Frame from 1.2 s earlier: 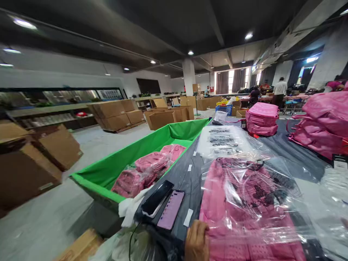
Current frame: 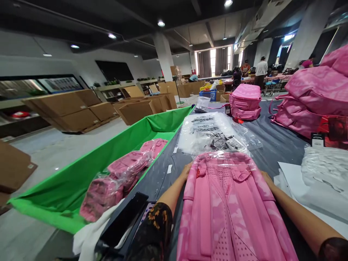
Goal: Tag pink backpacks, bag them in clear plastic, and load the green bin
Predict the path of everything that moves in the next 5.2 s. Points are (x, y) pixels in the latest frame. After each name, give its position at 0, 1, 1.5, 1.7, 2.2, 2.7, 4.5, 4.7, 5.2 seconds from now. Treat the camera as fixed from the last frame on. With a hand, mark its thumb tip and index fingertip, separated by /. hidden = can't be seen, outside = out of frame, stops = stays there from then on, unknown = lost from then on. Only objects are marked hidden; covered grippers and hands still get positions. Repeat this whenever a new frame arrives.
pink backpack: (228, 214) hidden hidden (234, 190) (229, 186) (238, 185) stops
clear plastic bag: (226, 159) hidden hidden (238, 205) (239, 210) (249, 212) hidden (253, 211) (257, 203)

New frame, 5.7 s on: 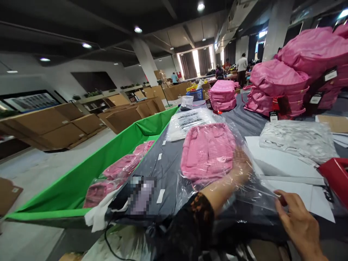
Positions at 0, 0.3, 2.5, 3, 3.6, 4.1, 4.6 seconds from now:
pink backpack: (209, 152) (209, 152) (209, 152) (209, 152) (209, 152) (212, 158) (212, 159)
clear plastic bag: (219, 170) (218, 174) (202, 172) (215, 173) (213, 169) (215, 167) (215, 167)
left hand: (249, 164)/(250, 156) (210, 224)/(215, 217) (171, 197)/(170, 201) (162, 215)/(167, 210) (166, 183)/(172, 186) (208, 196)/(203, 189) (201, 187)/(201, 188)
right hand: (277, 200)/(273, 191) (281, 224)/(287, 229) unknown

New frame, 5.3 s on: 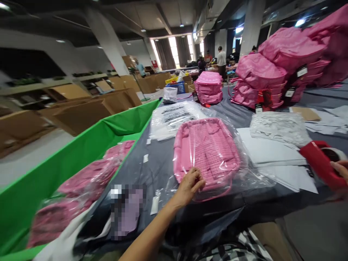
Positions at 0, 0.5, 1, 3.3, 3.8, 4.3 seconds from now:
pink backpack: (207, 154) (201, 155) (201, 155) (199, 155) (207, 154) (210, 151)
clear plastic bag: (213, 159) (209, 160) (208, 161) (206, 161) (211, 160) (208, 156)
left hand: (205, 180)/(200, 188) (207, 179)/(198, 186) (207, 180)/(199, 186) (191, 183)/(186, 185) (190, 182)/(187, 186) (189, 181)/(188, 184)

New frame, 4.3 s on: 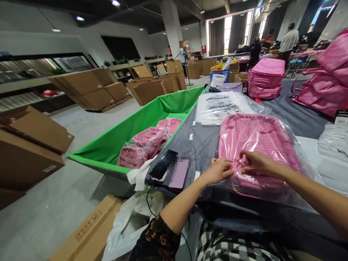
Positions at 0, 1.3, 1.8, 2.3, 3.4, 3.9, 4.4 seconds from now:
pink backpack: (258, 152) (265, 144) (180, 68) (171, 120) stops
clear plastic bag: (261, 157) (265, 144) (177, 69) (170, 120) stops
pink patterned backpack: (266, 72) (266, 72) (266, 72) (266, 72) (266, 72) (265, 75) (289, 94)
pink backpack: (264, 91) (264, 91) (264, 91) (264, 91) (264, 91) (264, 90) (283, 120)
left hand: (233, 173)/(230, 175) (238, 170)/(233, 148) (203, 136)/(200, 138) (236, 184)/(239, 169) unknown

